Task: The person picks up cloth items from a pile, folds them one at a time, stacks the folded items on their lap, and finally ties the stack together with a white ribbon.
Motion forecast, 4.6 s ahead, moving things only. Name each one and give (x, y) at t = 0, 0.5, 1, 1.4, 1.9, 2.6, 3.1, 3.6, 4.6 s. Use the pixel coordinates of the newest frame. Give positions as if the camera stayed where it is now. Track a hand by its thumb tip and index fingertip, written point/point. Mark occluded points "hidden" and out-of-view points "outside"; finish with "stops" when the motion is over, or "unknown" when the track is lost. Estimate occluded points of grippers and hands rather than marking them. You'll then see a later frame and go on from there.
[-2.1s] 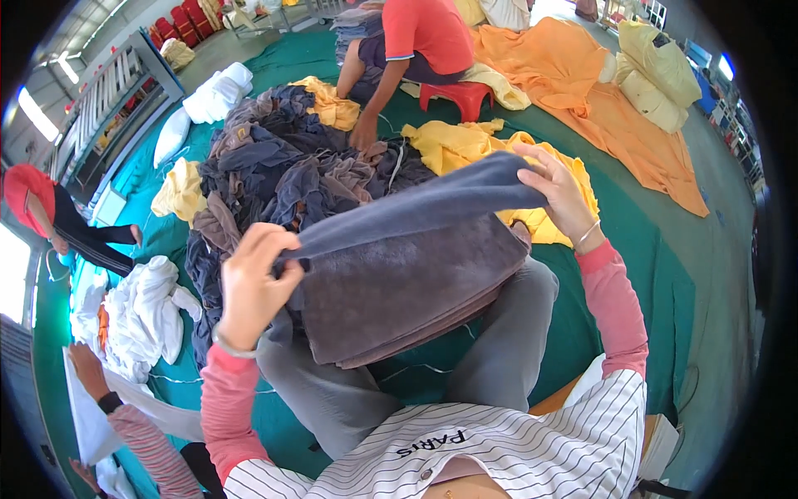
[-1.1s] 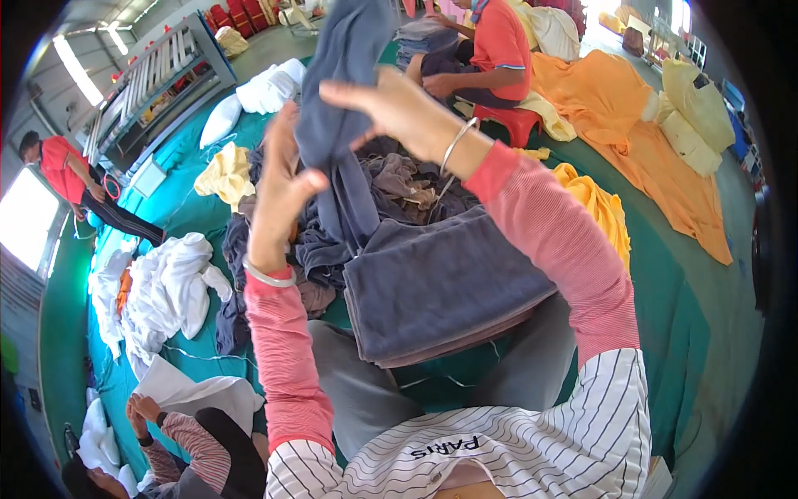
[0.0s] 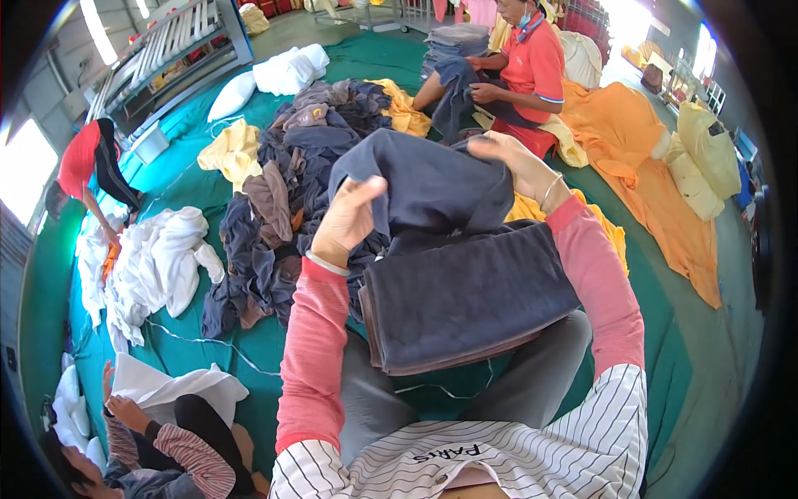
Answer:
blue-grey towel: (430, 185) (445, 191) (457, 163) (499, 150) (508, 297) (468, 276) (472, 265) (482, 229) (472, 211)
stack of folded towels: (464, 318) (464, 318) (464, 318) (464, 318) (464, 318) (464, 318) (467, 320) (466, 293) (467, 279)
left hand: (378, 177)/(387, 160) (356, 178)/(364, 176) (350, 135)/(363, 133) (369, 138)/(376, 121) (401, 323)/(407, 300) (355, 357)/(353, 334) (479, 329)/(480, 248) (485, 219)/(449, 202) (465, 203)/(437, 198)
right hand: (479, 145)/(472, 149) (532, 144)/(522, 150) (573, 133)/(562, 127) (651, 150)/(641, 136) (644, 246)/(628, 240) (573, 276)/(569, 255) (528, 279)/(527, 240) (536, 260)/(538, 240) (545, 253)/(540, 240)

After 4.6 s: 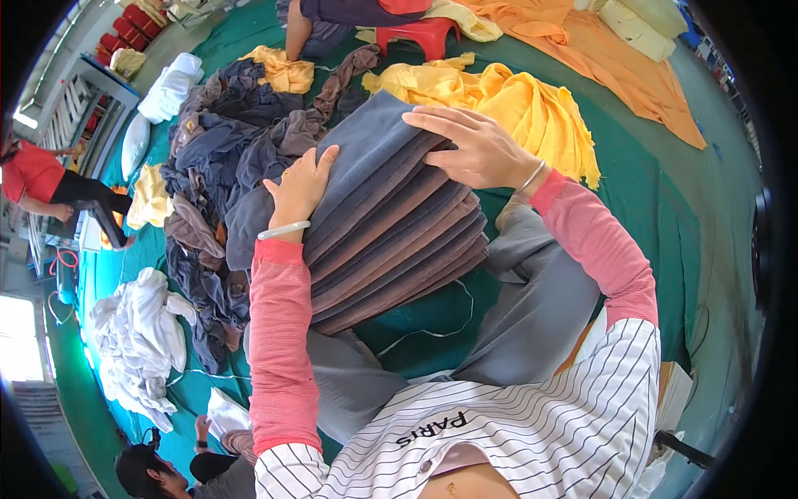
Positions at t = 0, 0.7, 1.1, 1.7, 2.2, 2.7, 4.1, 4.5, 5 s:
blue-grey towel: (347, 152) (341, 154) (338, 152) (332, 151) (329, 150) (326, 148) (308, 150) stops
right hand: (445, 165)/(430, 153) (451, 183)/(445, 178) (451, 189)/(445, 186) (456, 203)/(447, 196) (466, 204)/(459, 202) (464, 224)/(454, 211) (464, 225)/(461, 223) (461, 228)/(459, 227) (470, 232)/(464, 231)

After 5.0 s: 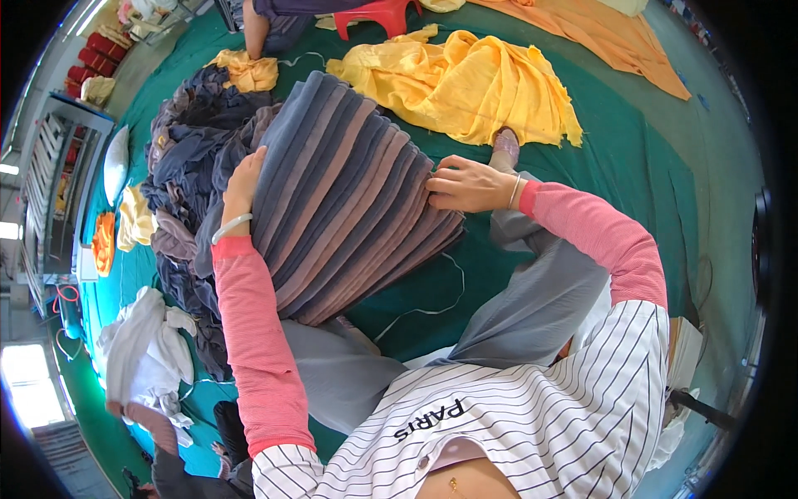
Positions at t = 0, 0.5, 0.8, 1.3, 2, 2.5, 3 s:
blue-grey towel: (277, 143) (274, 144) (269, 143) (256, 155) (256, 152) (260, 145) (236, 145)
stack of folded towels: (343, 202) (342, 199) (338, 199) (332, 204) (336, 205) (341, 204) (323, 210)
left hand: (262, 151)/(261, 153) (261, 149)/(260, 151) (258, 150)/(256, 152) (242, 156)/(247, 157) (250, 157)/(252, 155) (254, 150)/(264, 154) (231, 164)/(242, 170)
right hand: (445, 203)/(438, 203) (444, 203)/(440, 203) (443, 205)/(438, 205) (434, 207)/(437, 205) (444, 217)/(441, 215) (421, 255)/(434, 224) (419, 232)/(423, 220)

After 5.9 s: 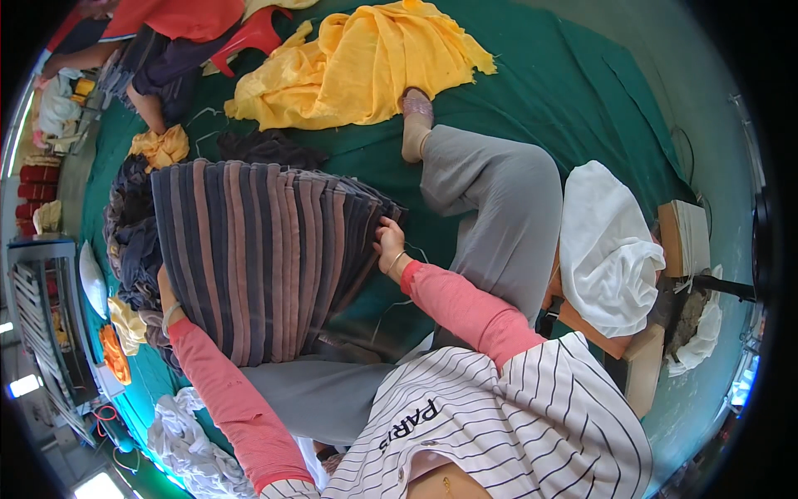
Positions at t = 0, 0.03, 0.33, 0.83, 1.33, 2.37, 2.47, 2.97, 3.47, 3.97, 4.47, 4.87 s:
blue-grey towel: (163, 237) (164, 236) (162, 237) (161, 237) (161, 238) (155, 250) (155, 252) (159, 250) (228, 252) (243, 277) stops
stack of folded towels: (259, 256) (260, 255) (259, 257) (259, 258) (258, 259) (256, 264) (256, 264) (261, 263) (285, 251) (255, 284) stops
left hand: (170, 259)/(181, 256) (170, 258)/(181, 255) (169, 259)/(180, 257) (169, 262)/(181, 260) (169, 263)/(180, 261) (147, 277)/(154, 267) (149, 277)/(155, 268) (169, 269)/(180, 262) (253, 237)/(212, 239) (286, 210)/(230, 215) (297, 213)/(239, 216) (290, 213)/(229, 216)
right hand: (377, 231)/(379, 217) (377, 232)/(380, 216) (383, 232)/(382, 220) (386, 232)/(382, 218) (392, 230)/(388, 221) (390, 231)/(386, 221) (391, 230)/(388, 219) (390, 225)/(385, 219) (308, 253)/(293, 259) (324, 340)/(313, 335) (199, 497)/(207, 492) outside

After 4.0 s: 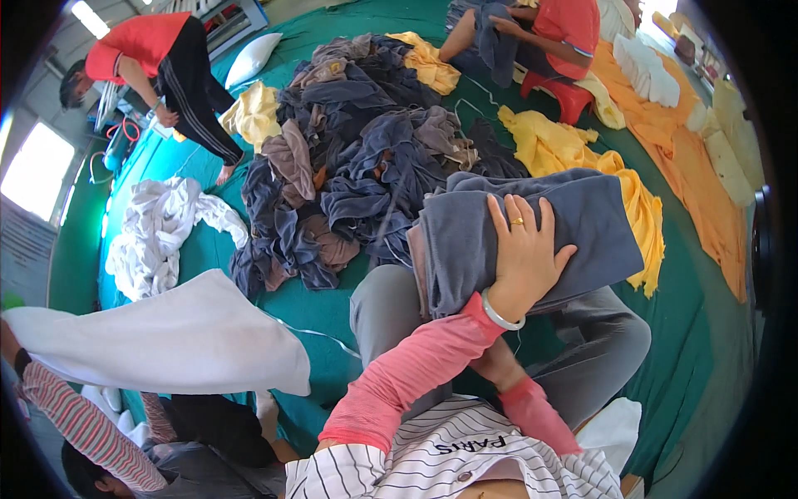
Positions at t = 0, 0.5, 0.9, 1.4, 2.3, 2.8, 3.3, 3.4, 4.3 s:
blue-grey towel: hidden hidden hidden hidden (363, 209) (380, 194) (454, 118) (506, 105) (497, 119)
left hand: (571, 246)/(544, 201) (573, 255)/(548, 209) (575, 251)/(549, 203) (592, 260)/(565, 207) (353, 234)/(320, 214) (378, 172)/(375, 173) (443, 38)/(449, 26) (493, 20)/(507, 17) (397, 115)/(432, 108)
right hand: (480, 330)/(460, 316) (270, 329)/(272, 330) (211, 392)/(215, 392) (287, 427)/(282, 425) (566, 238)/(579, 194) (561, 264)/(581, 215) (563, 251)/(571, 193) (554, 210)/(557, 150) (599, 60)/(578, 56)

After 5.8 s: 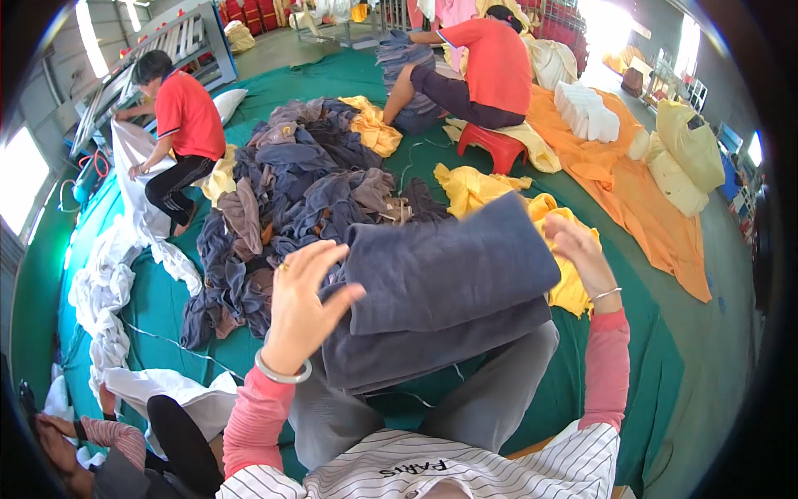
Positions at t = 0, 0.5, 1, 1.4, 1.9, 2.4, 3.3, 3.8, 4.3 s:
blue-grey towel: (449, 268) (435, 276) (424, 297) (429, 288) stops
blue-grey towel: hidden hidden hidden (338, 288) (346, 287) (299, 165) (373, 153) (351, 113) (423, 97)
brown towel: hidden hidden hidden hidden hidden (304, 225) (346, 226) (368, 197) (358, 175)
left hand: (359, 292)/(343, 256) (328, 335)/(341, 328) (388, 375)/(413, 312) (333, 274)/(323, 269) (329, 288)/(331, 290) (273, 134)/(275, 128) (371, 164)/(359, 168) (376, 177)/(370, 159) (345, 155)/(355, 162)
right hand: (558, 236)/(551, 221) (559, 254)/(552, 227) (474, 297)/(469, 254) (487, 288)/(487, 248) unknown

